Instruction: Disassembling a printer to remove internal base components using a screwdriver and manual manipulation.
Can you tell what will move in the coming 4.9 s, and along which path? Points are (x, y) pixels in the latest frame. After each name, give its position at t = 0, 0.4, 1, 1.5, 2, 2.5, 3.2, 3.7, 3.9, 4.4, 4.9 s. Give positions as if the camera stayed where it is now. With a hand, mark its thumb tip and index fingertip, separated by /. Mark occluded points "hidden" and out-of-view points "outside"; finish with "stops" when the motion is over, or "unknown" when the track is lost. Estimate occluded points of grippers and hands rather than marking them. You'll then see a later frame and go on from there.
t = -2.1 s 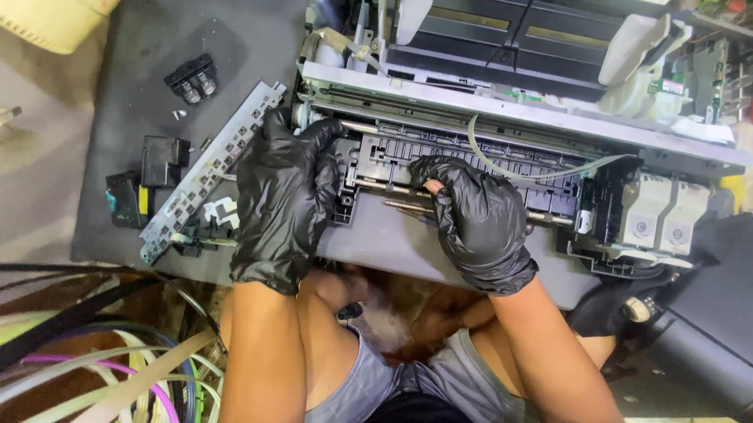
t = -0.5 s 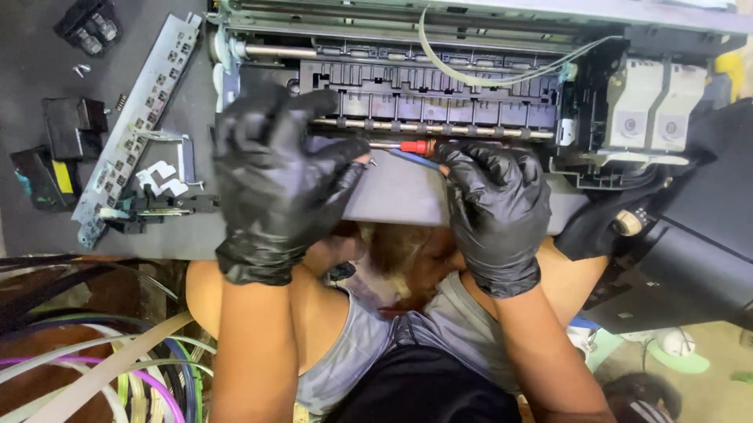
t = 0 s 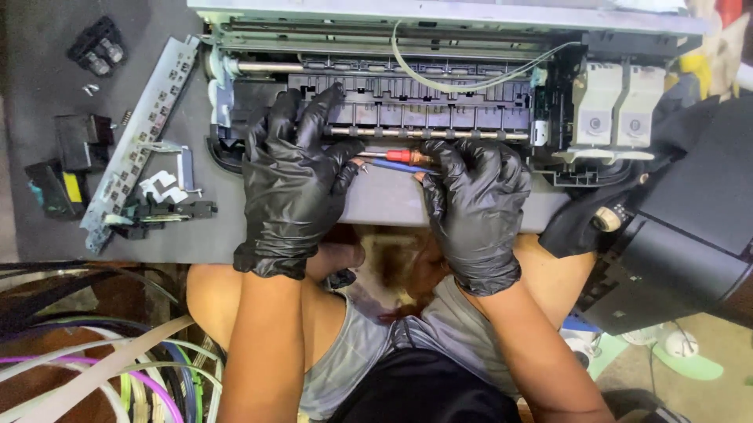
screwdriver with brown handle and red collar: (402, 156) (402, 156) (406, 159) (391, 157) (351, 15) (321, 21) (327, 41) (328, 46) (312, 48) (291, 25) (267, 34)
left hand: (353, 169)/(356, 150) (361, 158)/(332, 108) (332, 151)/(310, 128) (287, 124)/(252, 107) (218, 101)/(220, 73) (224, 83)/(228, 52) (239, 97)/(225, 47) (231, 54)/outside (164, 1)/outside outside (236, 2)/outside
right hand: (426, 179)/(439, 142) (418, 174)/(437, 149) (426, 169)/(445, 149) (399, 172)/(381, 140) outside/(291, 8) outside/(280, 2) (249, 36)/(288, 26) (263, 64)/(283, 30) (246, 51)/(276, 26) (291, 57)/(264, 6) (268, 68)/(258, 1)

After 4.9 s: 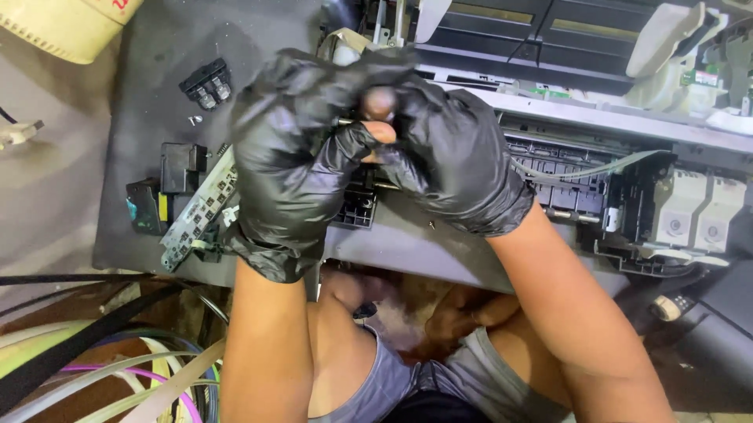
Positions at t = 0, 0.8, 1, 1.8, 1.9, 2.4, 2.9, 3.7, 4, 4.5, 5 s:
screwdriver with brown handle and red collar: (378, 108) hidden hidden (361, 99) (354, 100) (378, 103) (357, 102) (371, 108) (374, 101) (372, 93) (368, 88)
left hand: (409, 128)/(392, 62) (398, 114)/(391, 81) (397, 110)/(391, 83) (380, 107)/(359, 42) (385, 114)/(363, 27) (407, 123)/(388, 67) (409, 124)/(374, 63) (425, 133)/(396, 66) (404, 120)/(382, 60) (396, 121)/(377, 36) (409, 109)/(368, 27)
right hand: (380, 145)/(390, 93) (383, 142)/(359, 113) (382, 149)/(357, 116) (361, 144)/(350, 106) (372, 147)/(355, 111) (383, 145)/(371, 131) (372, 140)/(370, 94) (370, 145)/(365, 121) (383, 146)/(374, 100) (371, 139)/(361, 91) (378, 132)/(372, 97)

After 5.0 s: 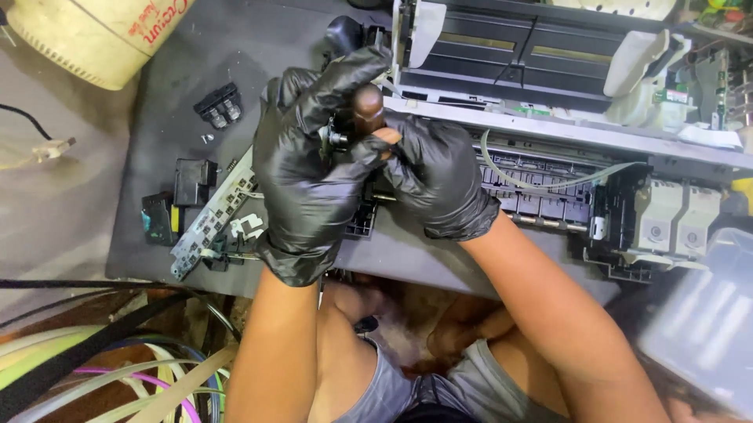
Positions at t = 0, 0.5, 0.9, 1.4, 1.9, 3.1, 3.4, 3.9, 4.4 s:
screwdriver with brown handle and red collar: (367, 112) (349, 120) (366, 114) (342, 127) (354, 123) (357, 120) (352, 122) (371, 137) (380, 125)
left hand: (403, 130)/(364, 61) (393, 139)/(349, 87) (373, 132)/(368, 66) (370, 144)/(346, 84) (388, 146)/(331, 90) (405, 143)/(367, 69) (397, 136)/(350, 85) (405, 145)/(365, 100) (382, 139)/(376, 82)
right hand: (378, 151)/(372, 119) (365, 161)/(366, 138) (379, 159)/(368, 114) (369, 160)/(356, 125) (359, 151)/(369, 117) (387, 155)/(372, 125) (368, 158)/(375, 121) (369, 164)/(372, 142) (371, 153)/(363, 109)

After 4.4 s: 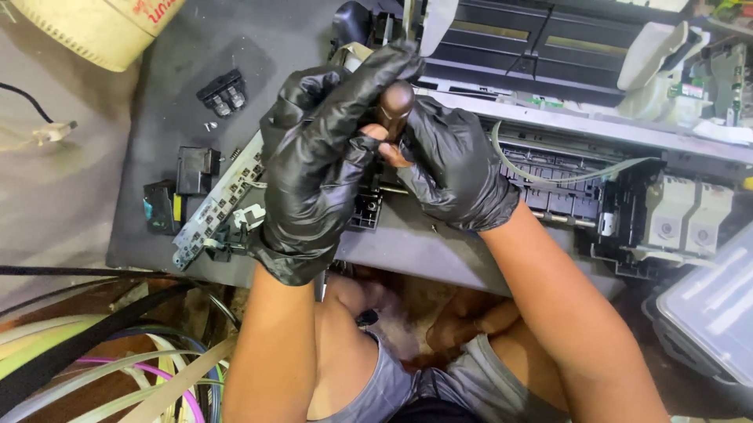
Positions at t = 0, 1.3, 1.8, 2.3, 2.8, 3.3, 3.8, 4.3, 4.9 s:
screwdriver with brown handle and red collar: (394, 114) (404, 110) (426, 107) (439, 100) (440, 103) (435, 106) (433, 104) (432, 101) (485, 74)
black plastic cover plate: hidden (360, 178) (360, 178) (360, 178) (361, 176) (362, 181) (363, 176) (364, 169) (376, 163)
left hand: (398, 128)/(394, 67) (375, 116)/(356, 62) (344, 153)/(355, 132) (340, 202)/(362, 144) (340, 194)/(362, 151) (349, 195)/(359, 158) (342, 202)/(351, 156) (333, 203)/(348, 154) (327, 180)/(360, 153)
right hand: (381, 143)/(375, 96) (374, 140)/(401, 80) (388, 132)/(418, 79) (399, 119)/(426, 93) (402, 122)/(427, 86) (397, 124)/(429, 77) (397, 126)/(429, 78) (395, 124)/(431, 71) (446, 89)/(499, 26)

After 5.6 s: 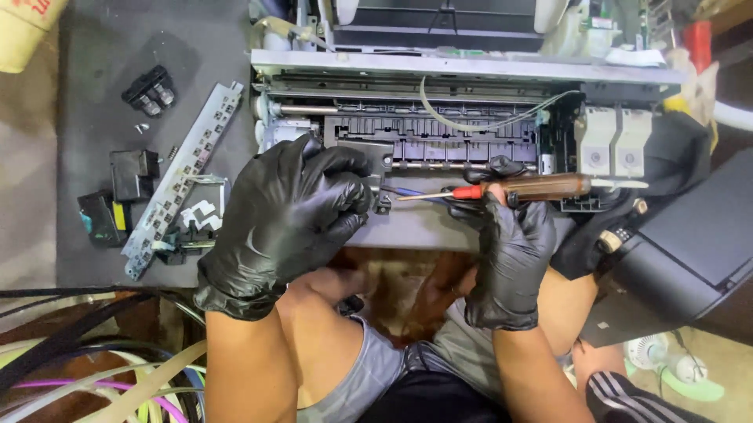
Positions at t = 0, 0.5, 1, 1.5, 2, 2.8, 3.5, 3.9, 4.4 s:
screwdriver with brown handle and red collar: (500, 190) (488, 196) (472, 186) stops
black plastic cover plate: (364, 167) (370, 168) (387, 178) (390, 183) (363, 187) (368, 181) (379, 179) (394, 180) (399, 185)
left hand: (363, 203)/(369, 160) (333, 191)/(359, 161) (374, 219)/(382, 178) (340, 201)/(369, 181) (317, 191)/(318, 159) (328, 205)/(351, 167) (355, 217)/(370, 176) (354, 195)/(372, 177) (363, 228)/(376, 196)
right hand: (496, 196)/(499, 184) (501, 213)/(487, 195) (491, 237)/(468, 194) (443, 211)/(441, 181) (401, 214)/(391, 187) (416, 216)/(424, 199) (418, 216)/(421, 198) (439, 201)/(441, 185) (430, 207)/(430, 190)

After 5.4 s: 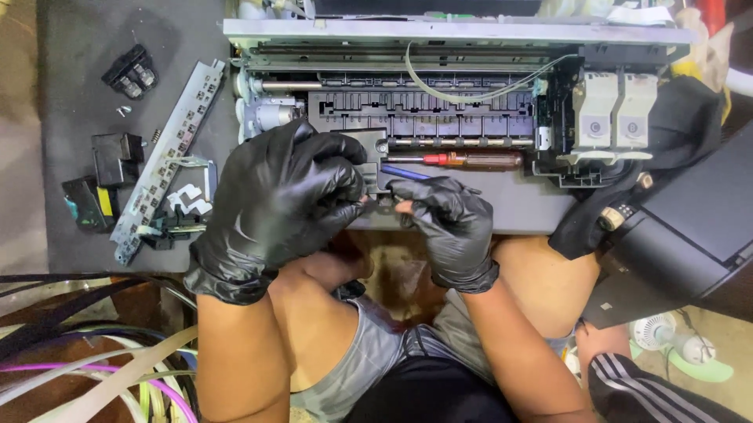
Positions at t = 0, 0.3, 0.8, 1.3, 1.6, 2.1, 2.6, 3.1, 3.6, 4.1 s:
black plastic cover plate: (364, 154) (357, 146) (359, 151) (353, 142) (358, 145) (356, 142) (353, 145) (357, 147) stops
left hand: (326, 169)/(347, 152) (366, 195)/(358, 143) (358, 198)/(365, 159) (360, 183)/(346, 162) (363, 195)/(346, 158) (359, 195)/(346, 153) (352, 202)/(347, 154) (362, 196)/(369, 148) (359, 205)/(353, 180) (364, 198)/(358, 172)
right hand: (419, 205)/(429, 196) (398, 209)/(410, 201) (389, 205)/(404, 200) (404, 195)/(410, 183) (396, 197)/(406, 188) (396, 198)/(406, 191) (407, 190)/(404, 179) (401, 194)/(406, 182) (395, 202)/(408, 196) (390, 198)/(408, 194)

